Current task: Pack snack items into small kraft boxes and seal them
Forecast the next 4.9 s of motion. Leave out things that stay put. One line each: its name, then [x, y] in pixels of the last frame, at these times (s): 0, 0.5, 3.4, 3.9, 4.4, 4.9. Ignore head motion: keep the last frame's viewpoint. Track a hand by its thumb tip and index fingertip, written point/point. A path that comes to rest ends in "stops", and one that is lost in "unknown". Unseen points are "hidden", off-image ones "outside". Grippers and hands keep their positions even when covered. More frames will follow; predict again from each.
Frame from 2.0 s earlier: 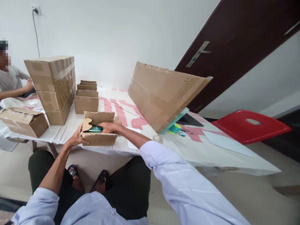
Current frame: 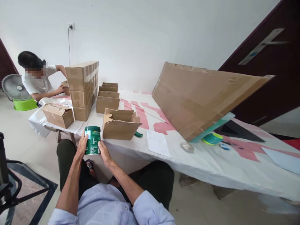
small kraft box with torn flaps: [120, 126] [120, 126] [127, 121] [107, 100] [108, 98] [109, 97]
green snack can: [93, 140] [92, 123] [112, 91] stops
green utility knife: [138, 134] [138, 134] hidden hidden [132, 123] [133, 123]
right hand: [98, 140]/[94, 137] [99, 125]/[97, 117] [141, 127]/[136, 130] [114, 106]/[112, 103] [134, 129]/[134, 127] [133, 128]/[134, 127]

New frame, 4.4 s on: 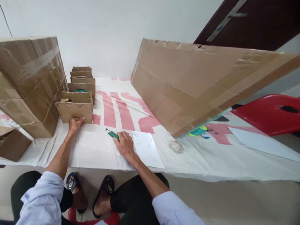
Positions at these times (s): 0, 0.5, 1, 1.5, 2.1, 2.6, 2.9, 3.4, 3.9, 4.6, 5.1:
green utility knife: [113, 134] [114, 133] [115, 136] [121, 141] [124, 156] [119, 165] [119, 167] [120, 171] [120, 176] [119, 180] [116, 193]
small taped kraft box: [13, 144] [13, 144] [13, 144] [13, 144] [13, 144] [13, 144] [13, 144] [2, 143] [54, 144] [73, 141] [81, 143]
right hand: [116, 138]/[116, 135] [115, 137]/[115, 135] [114, 137]/[115, 135] [116, 136]/[117, 134] [119, 141]/[119, 136] [119, 146]/[118, 140] stops

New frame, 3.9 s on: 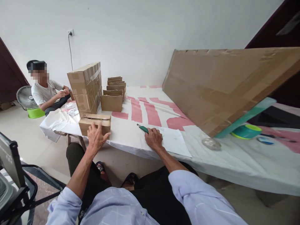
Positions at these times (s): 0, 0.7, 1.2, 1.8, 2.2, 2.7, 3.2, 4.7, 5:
green utility knife: [143, 129] [142, 127] [139, 130] [132, 135] [124, 140] [124, 140] [124, 140] hidden hidden
small taped kraft box: [96, 124] [107, 126] [114, 128] [123, 130] [121, 129] [118, 127] [121, 128] [126, 126] [127, 126]
small white sticker: hidden hidden hidden [107, 129] [105, 130] [112, 130] hidden [117, 132] [119, 132]
left hand: [107, 131]/[99, 121] [98, 136]/[96, 123] unknown
right hand: [147, 133]/[147, 130] [147, 132]/[147, 129] [148, 133]/[147, 129] [149, 134]/[148, 130] [148, 124]/[146, 121] [113, 129]/[112, 130] [114, 129]/[114, 130] [121, 131]/[121, 134] [123, 130]/[124, 133]

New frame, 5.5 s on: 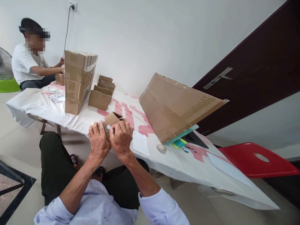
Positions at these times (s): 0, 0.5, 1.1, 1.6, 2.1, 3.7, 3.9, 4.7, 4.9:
small taped kraft box: [113, 124] [113, 124] [113, 124] [113, 124] [113, 124] [97, 115] stops
small white sticker: [108, 127] [109, 128] [109, 128] [109, 127] [111, 127] [142, 136] [142, 138] [137, 131] [136, 131]
left hand: [106, 132]/[100, 122] [106, 134]/[100, 122] [106, 134]/[101, 122] [105, 133]/[101, 122] [109, 136]/[101, 121] [89, 124]/[85, 120] [105, 133]/[103, 132] [136, 152]/[141, 147] [137, 152]/[142, 146]
right hand: [115, 126]/[112, 131] [114, 127]/[113, 131] [116, 128]/[112, 132] [115, 128]/[112, 133] [116, 128]/[114, 132] [144, 135]/[143, 137] [145, 138]/[143, 140] [139, 131]/[138, 133] [139, 131]/[137, 133]

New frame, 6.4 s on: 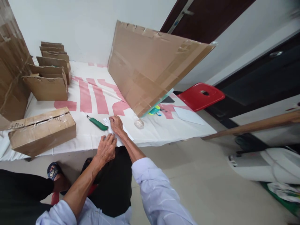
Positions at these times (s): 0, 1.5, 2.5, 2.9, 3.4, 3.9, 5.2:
green utility knife: [97, 123] [97, 123] [97, 123] [97, 123] [97, 123] [92, 125] [87, 147]
small taped kraft box: [43, 132] [38, 142] [54, 158] [56, 163] [56, 163] [58, 165] [54, 164]
left hand: [113, 149]/[117, 140] [10, 168]/[11, 146] [37, 186]/[22, 159] [39, 190]/[23, 156] [39, 193]/[28, 163] [42, 195]/[29, 166] [39, 195]/[26, 168]
right hand: [111, 119]/[108, 120] [73, 149]/[72, 138] [80, 150]/[77, 142] [82, 161]/[82, 152] [79, 160]/[79, 151] [91, 134]/[91, 131] [85, 150]/[91, 147]

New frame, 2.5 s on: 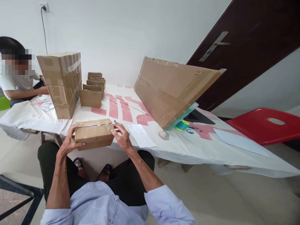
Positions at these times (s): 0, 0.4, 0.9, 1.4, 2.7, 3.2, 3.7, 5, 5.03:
green utility knife: [118, 126] [118, 126] [118, 126] [119, 126] [119, 127] [118, 129] [124, 131] stops
left hand: [85, 143]/[79, 127] [85, 146]/[80, 126] [85, 148]/[83, 129] [87, 149]/[84, 130] [85, 149]/[82, 131] [84, 148]/[80, 129] [84, 146]/[78, 126] [86, 140]/[79, 125] [86, 140]/[79, 125]
right hand: [113, 130]/[111, 127] [114, 136]/[114, 132] [112, 135]/[112, 131] [118, 131]/[118, 129] [118, 127]/[122, 128] [118, 127]/[119, 129] [106, 130]/[104, 129] [109, 132]/[104, 132] [109, 132]/[104, 132]

